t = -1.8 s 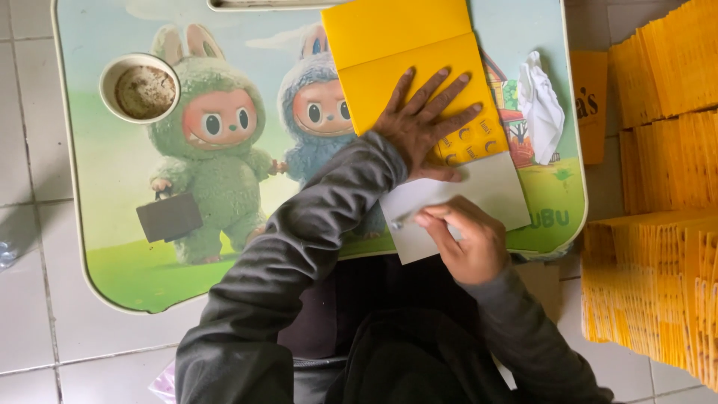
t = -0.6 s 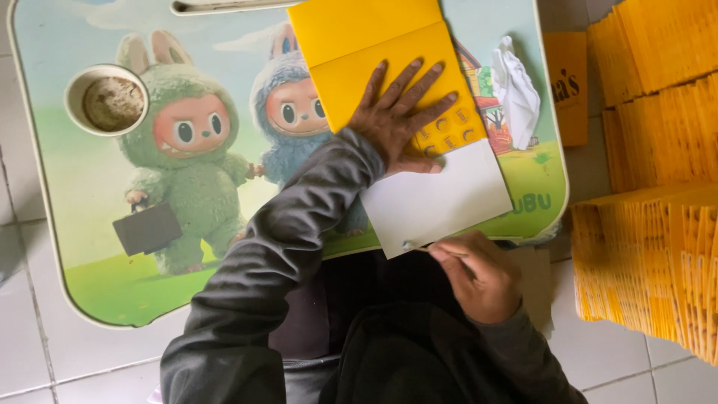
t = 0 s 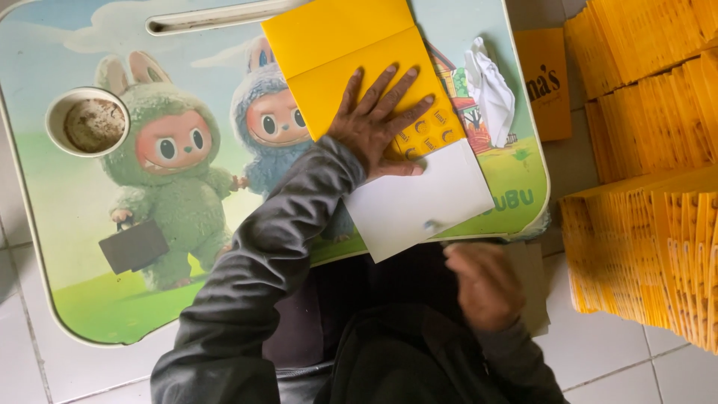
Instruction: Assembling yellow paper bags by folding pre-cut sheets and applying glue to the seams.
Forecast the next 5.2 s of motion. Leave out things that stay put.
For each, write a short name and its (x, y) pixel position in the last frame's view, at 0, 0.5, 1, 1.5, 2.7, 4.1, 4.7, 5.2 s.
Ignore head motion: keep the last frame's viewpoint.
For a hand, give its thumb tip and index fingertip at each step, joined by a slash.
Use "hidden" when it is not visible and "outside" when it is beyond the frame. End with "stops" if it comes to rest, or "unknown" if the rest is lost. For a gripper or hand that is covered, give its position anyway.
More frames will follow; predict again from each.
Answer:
yellow paper bag: (376, 112) (376, 128) (389, 137) (388, 132) (355, 126) (355, 126) (357, 111) (349, 126)
crumpled white cloth: (490, 94) (490, 94) (490, 94) (490, 94) (440, 113) (319, 89) (359, 144) (425, 70)
left hand: (422, 177)/(431, 100) (414, 189)/(442, 120) (428, 184)/(443, 131) (423, 96)/(420, 113) (434, 229)/(428, 172) (424, 224)/(420, 197) (415, 218)/(412, 187) (423, 227)/(425, 184)
right hand: (455, 263)/(448, 257) (558, 252)/(568, 240) (513, 263)/(521, 251) (412, 267)/(418, 222) (425, 170)/(418, 134) (328, 160)/(309, 113) (358, 198)/(343, 164) (381, 138)/(396, 84)

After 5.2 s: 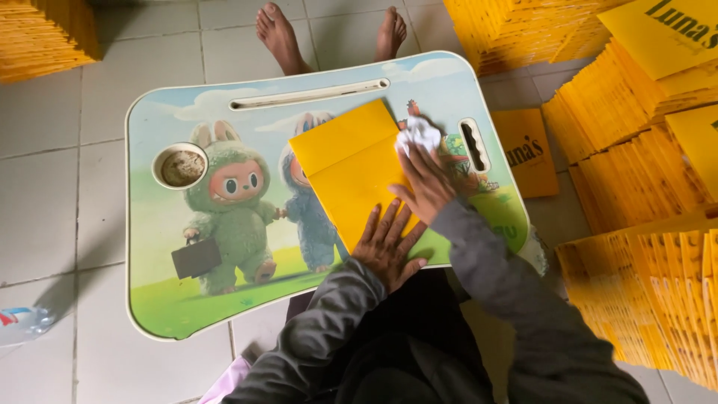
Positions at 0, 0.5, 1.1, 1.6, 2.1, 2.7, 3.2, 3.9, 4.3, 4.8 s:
yellow paper bag: (361, 180) (357, 182) (365, 190) (364, 193) (370, 196) (477, 149) (597, 134) (492, 158) (493, 156) (542, 145)
crumpled white cloth: (418, 136) (394, 116) (483, 145) (481, 146) (495, 147) stops
left hand: (427, 261)/(426, 224) (426, 259)/(429, 221) (412, 258)/(408, 236) (359, 222)/(331, 183) (355, 221)/(335, 183) (409, 209)/(415, 195) (567, 195)/(580, 196) (480, 160)/(498, 136) (477, 170)/(493, 149) (588, 226)/(613, 198)
right hand: (388, 189)/(399, 148) (391, 162)/(387, 139) (473, 171)/(465, 154) (466, 175)/(467, 149) (423, 206)/(433, 182) (575, 212)/(593, 149) (609, 226)/(648, 191) (499, 191)/(515, 199) (494, 187)/(502, 194) (608, 279)/(626, 266)

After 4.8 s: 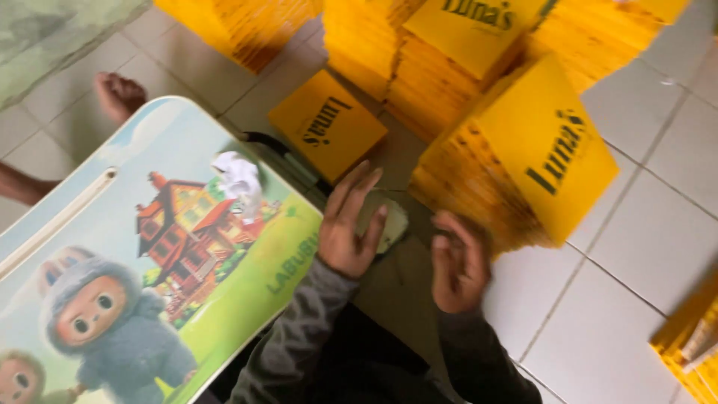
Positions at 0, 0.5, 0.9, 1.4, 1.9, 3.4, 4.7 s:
yellow paper bag: (552, 151) (539, 163) (516, 135) (198, 294) (201, 285) (217, 298) (237, 288)
left hand: (383, 205)/(380, 169) (478, 148)/(469, 123) (350, 189)/(327, 147) (145, 367)/(121, 339) (155, 321)/(160, 291) (134, 328)/(97, 308) (246, 332)/(214, 293)
right hand: (439, 233)/(451, 209) (549, 222)/(579, 219) (531, 255)/(590, 225) (290, 327)/(263, 316) (314, 281)/(302, 295) (351, 302)/(339, 268) (556, 261)/(566, 248)

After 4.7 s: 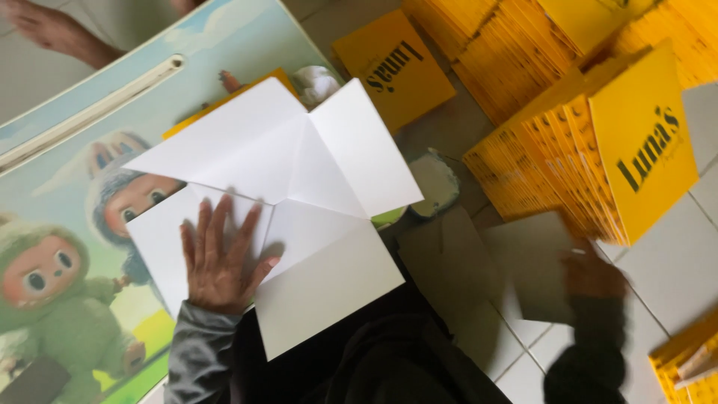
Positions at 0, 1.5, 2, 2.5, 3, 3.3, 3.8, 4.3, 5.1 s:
yellow paper bag: (283, 208) (289, 211) (289, 206) (292, 205) (294, 204) (300, 204) (285, 209) (274, 211) (277, 202)
grey cardboard insert: (536, 267) (284, 204) (287, 200) (289, 198) (292, 198) (298, 196) (284, 199) (274, 201) (278, 194)
left hand: (278, 255)/(254, 209) (251, 241)/(247, 209) (258, 238)/(252, 206) (257, 239)/(253, 207) (259, 231)/(261, 204) (327, 219)/(303, 185) (328, 208)/(324, 175) (333, 199)/(337, 159) (340, 199)/(343, 158)
right hand: (569, 257)/(580, 247) (324, 189)/(307, 152) (336, 186)/(316, 142) (342, 186)/(319, 144) (344, 187)/(321, 144) (342, 186)/(319, 143) (378, 154)/(375, 122) (471, 151)/(471, 139) (459, 215)/(455, 217)

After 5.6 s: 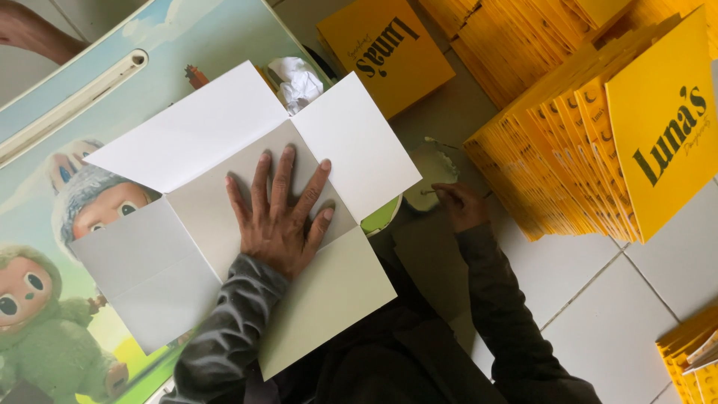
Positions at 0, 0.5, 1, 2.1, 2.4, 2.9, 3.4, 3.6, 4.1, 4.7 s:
glue applicator stick: (432, 192) (435, 187) (434, 198) (370, 226) (413, 190) (411, 195) (419, 186) (428, 178) (394, 131) (417, 161)
right hand: (440, 194)/(435, 187) (449, 189)/(443, 184) (450, 196)/(447, 194) (388, 238)/(377, 229) (428, 205)/(417, 198) (432, 207)/(419, 200) (442, 194)/(426, 190) (457, 184)/(444, 178) (422, 128)/(411, 125) (444, 150)/(435, 150)

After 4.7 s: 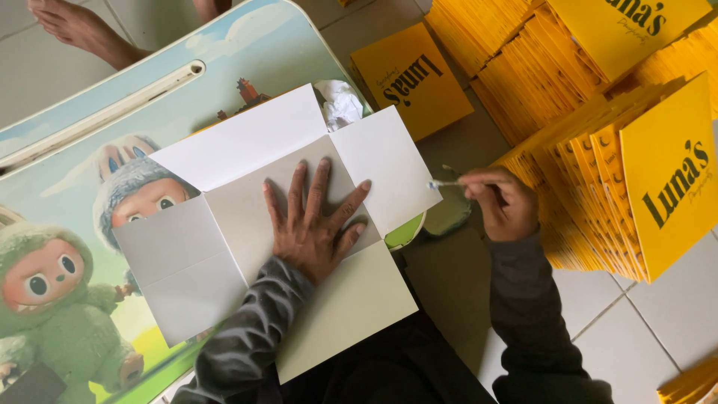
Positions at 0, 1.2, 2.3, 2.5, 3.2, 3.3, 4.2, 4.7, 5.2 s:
glue applicator stick: (447, 184) (405, 114) (448, 202) (436, 206) (395, 240) (403, 232) (455, 200) (450, 202) (444, 224)
right hand: (473, 177)/(464, 176) (426, 106)/(420, 103) (470, 196)/(459, 192) (456, 214)/(445, 209) (424, 246)/(411, 243) (428, 241)/(418, 237) (468, 205)/(469, 196) (458, 204)/(459, 200) (455, 220)/(452, 220)

